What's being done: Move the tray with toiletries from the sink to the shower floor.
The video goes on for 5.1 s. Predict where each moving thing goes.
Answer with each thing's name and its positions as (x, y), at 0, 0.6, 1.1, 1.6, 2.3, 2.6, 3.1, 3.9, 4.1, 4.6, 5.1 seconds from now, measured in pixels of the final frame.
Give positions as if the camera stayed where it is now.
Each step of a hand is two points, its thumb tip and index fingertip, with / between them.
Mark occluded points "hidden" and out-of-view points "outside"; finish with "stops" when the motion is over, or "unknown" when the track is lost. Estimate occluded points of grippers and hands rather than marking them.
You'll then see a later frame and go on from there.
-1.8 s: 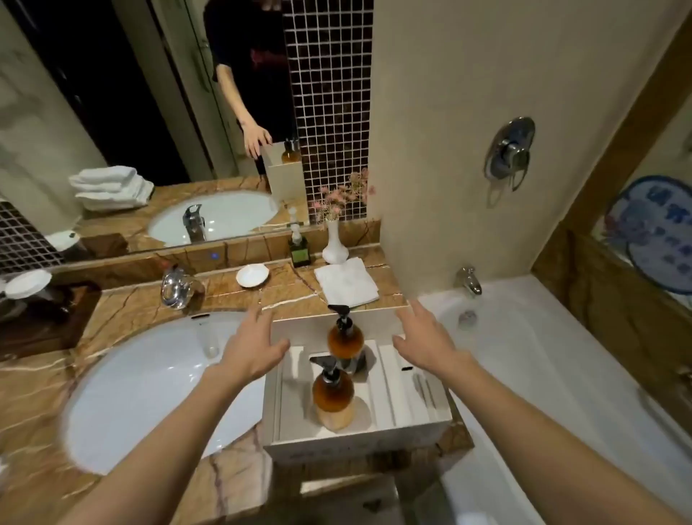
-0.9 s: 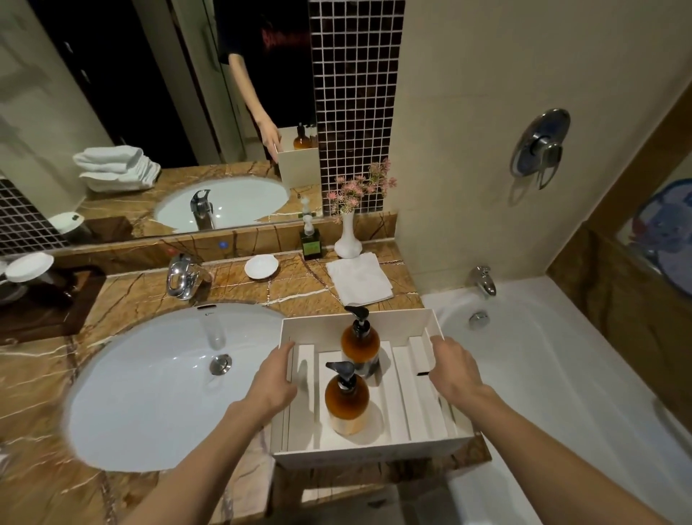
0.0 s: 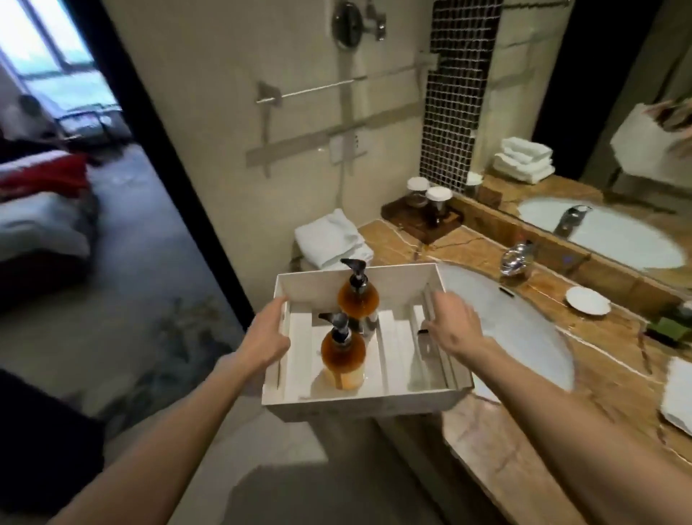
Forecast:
white rectangular tray: (365, 342) outside outside hidden hidden hidden hidden hidden hidden hidden hidden
amber pump bottle with yellow label: (344, 356) outside outside hidden hidden hidden hidden hidden hidden hidden hidden
amber pump bottle with black label: (358, 303) outside hidden hidden hidden hidden hidden hidden hidden hidden hidden
left hand: (288, 339)/(290, 296) outside unknown
right hand: (430, 320)/(433, 301) outside outside unknown

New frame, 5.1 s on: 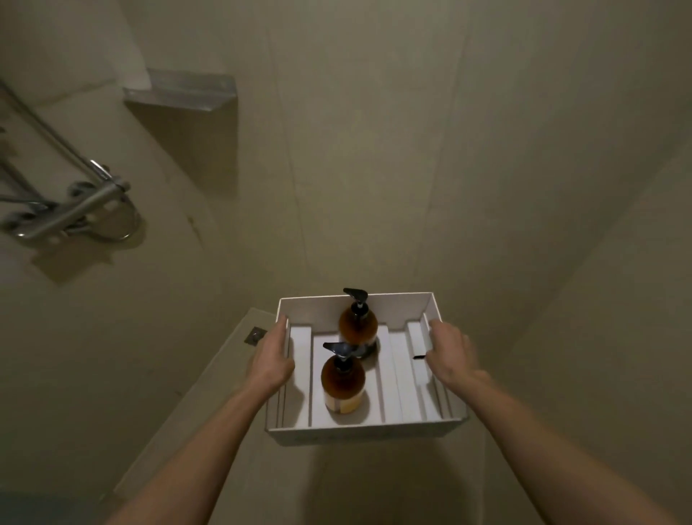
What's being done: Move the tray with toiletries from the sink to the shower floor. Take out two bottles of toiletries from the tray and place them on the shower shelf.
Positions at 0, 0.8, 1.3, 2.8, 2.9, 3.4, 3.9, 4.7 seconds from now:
white rectangular tray: (363, 367) (230, 332) (178, 335) (224, 446) (228, 449) (234, 455) stops
amber pump bottle with yellow label: (343, 382) (225, 357) (179, 363) (229, 462) (232, 464) (237, 470) stops
amber pump bottle with black label: (358, 328) (215, 314) (158, 327) (205, 447) (210, 450) (217, 456) stops
left hand: (283, 356)/(284, 308) (162, 375)/(134, 339) (116, 399)/(71, 375) (207, 498)/(175, 492) (212, 498)/(181, 493) (218, 502)/(190, 499) (222, 497)/(196, 494) (247, 460)/(231, 465)
right hand: (437, 348)/(431, 338) (283, 287)/(274, 284) (222, 287)/(212, 287) (234, 405)/(224, 408) (236, 409)/(227, 412) (240, 419)/(234, 422) (240, 423)/(230, 422) (212, 464)/(201, 457)

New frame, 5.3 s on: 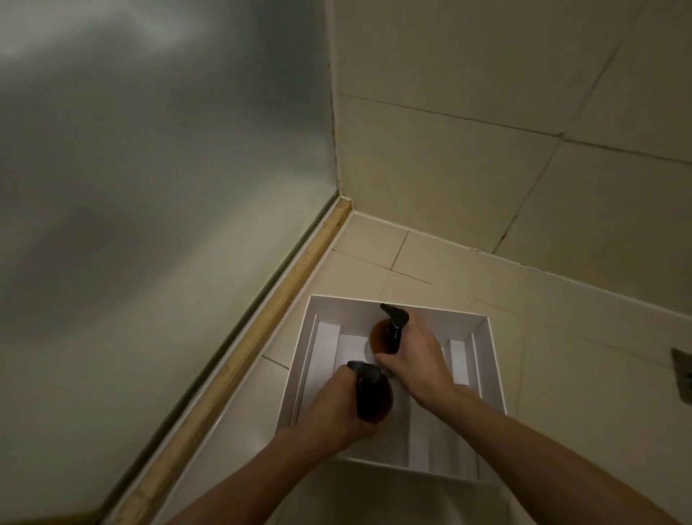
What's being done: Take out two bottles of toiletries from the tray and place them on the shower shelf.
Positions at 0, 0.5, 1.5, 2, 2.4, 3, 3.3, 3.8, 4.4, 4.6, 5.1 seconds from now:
amber pump bottle with yellow label: (370, 398) (368, 380) hidden hidden hidden hidden hidden hidden hidden hidden hidden
amber pump bottle with black label: (388, 340) (403, 330) hidden hidden hidden hidden hidden hidden hidden hidden hidden
left hand: (387, 417)/(380, 378) (380, 404)/(371, 360) unknown
right hand: (375, 354)/(388, 317) (389, 345)/(406, 310) unknown

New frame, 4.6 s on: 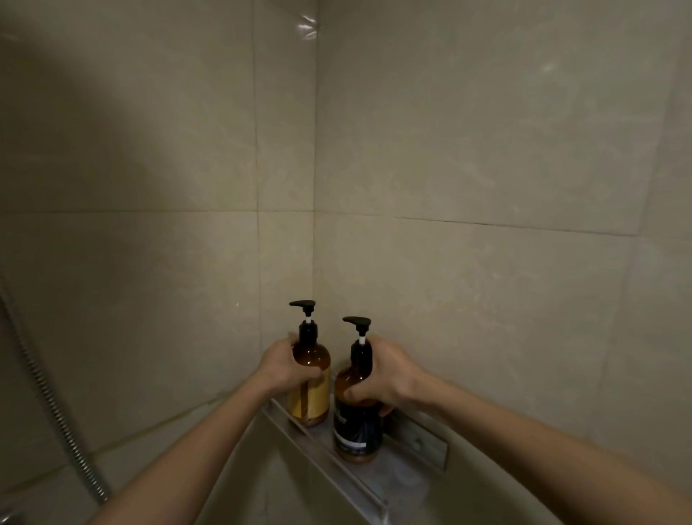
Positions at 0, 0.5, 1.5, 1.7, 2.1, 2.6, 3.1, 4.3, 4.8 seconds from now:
amber pump bottle with yellow label: (309, 383) (308, 384) (302, 376) (300, 376) (297, 375) (294, 373) (290, 370) (290, 362) (290, 362)
left hand: (324, 375)/(310, 343) (323, 362)/(290, 328) (316, 376)/(283, 347) (308, 385)/(281, 344) (312, 383)/(281, 341) (305, 376)/(283, 342) (303, 371)/(279, 340) (366, 410)/(337, 353) (363, 415)/(346, 362)
right hand: (343, 396)/(354, 356) (336, 315)/(359, 281) (295, 303)/(296, 295) (293, 301)/(292, 293) (291, 300)/(288, 293) (289, 299)/(284, 291) (287, 298)/(281, 289) (333, 318)/(350, 308) (343, 322)/(342, 316)

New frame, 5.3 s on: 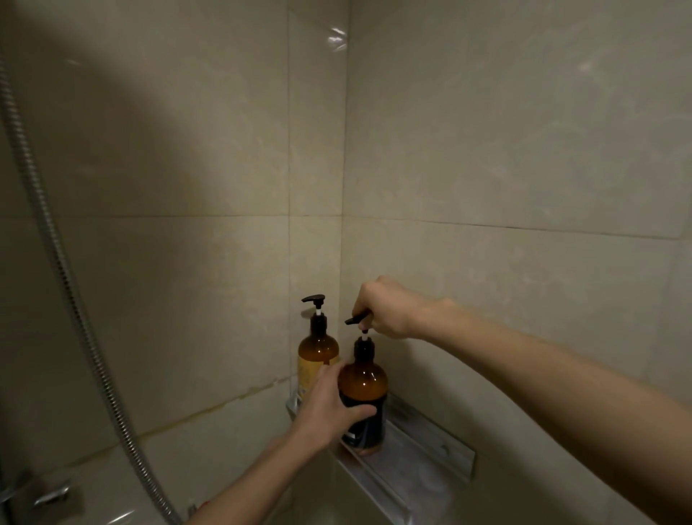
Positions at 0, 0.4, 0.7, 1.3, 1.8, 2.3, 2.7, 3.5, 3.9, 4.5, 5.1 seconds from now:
amber pump bottle with black label: (362, 405) (356, 398) (350, 391) stops
left hand: (377, 406)/(349, 353) (373, 397)/(347, 352) (365, 391)/(335, 345) (363, 388)/(331, 343) (364, 387)/(332, 344) (316, 354)/(300, 330) (325, 365)/(311, 335) (325, 363)/(310, 336) (326, 363)/(310, 337) (356, 388)/(321, 346) (358, 395)/(322, 347)
right hand: (359, 320)/(354, 312) (356, 315)/(346, 308) (348, 311)/(340, 304) (346, 309)/(337, 302) (348, 310)/(339, 306) (324, 293)/(324, 285) (313, 303)/(308, 292) (315, 301)/(308, 293) (315, 301)/(308, 293) (343, 307)/(336, 297) (344, 315)/(337, 302)

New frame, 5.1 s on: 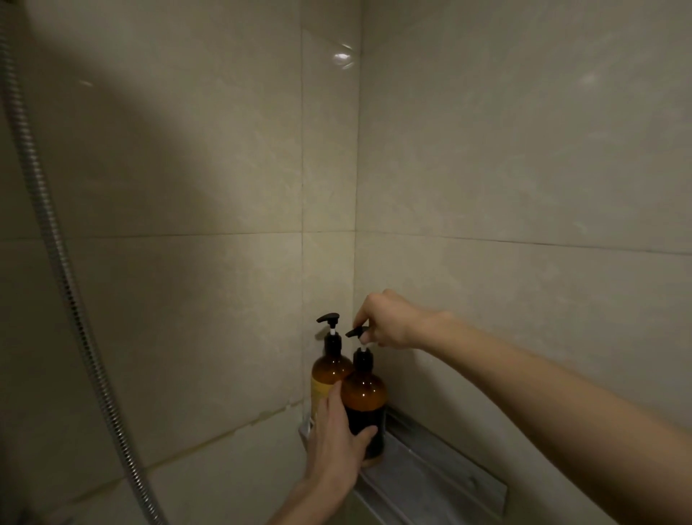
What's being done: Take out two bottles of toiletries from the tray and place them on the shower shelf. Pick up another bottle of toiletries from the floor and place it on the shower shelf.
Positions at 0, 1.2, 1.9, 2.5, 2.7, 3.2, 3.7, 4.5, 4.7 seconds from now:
amber pump bottle with white label: hidden outside outside outside outside outside outside outside (347, 455)
left hand: (377, 421)/(337, 370) outside outside outside outside outside outside outside/(276, 492) (380, 497)/(340, 412)
right hand: (361, 336)/(353, 322) outside outside outside outside outside outside (282, 433)/(285, 425) (348, 343)/(348, 350)

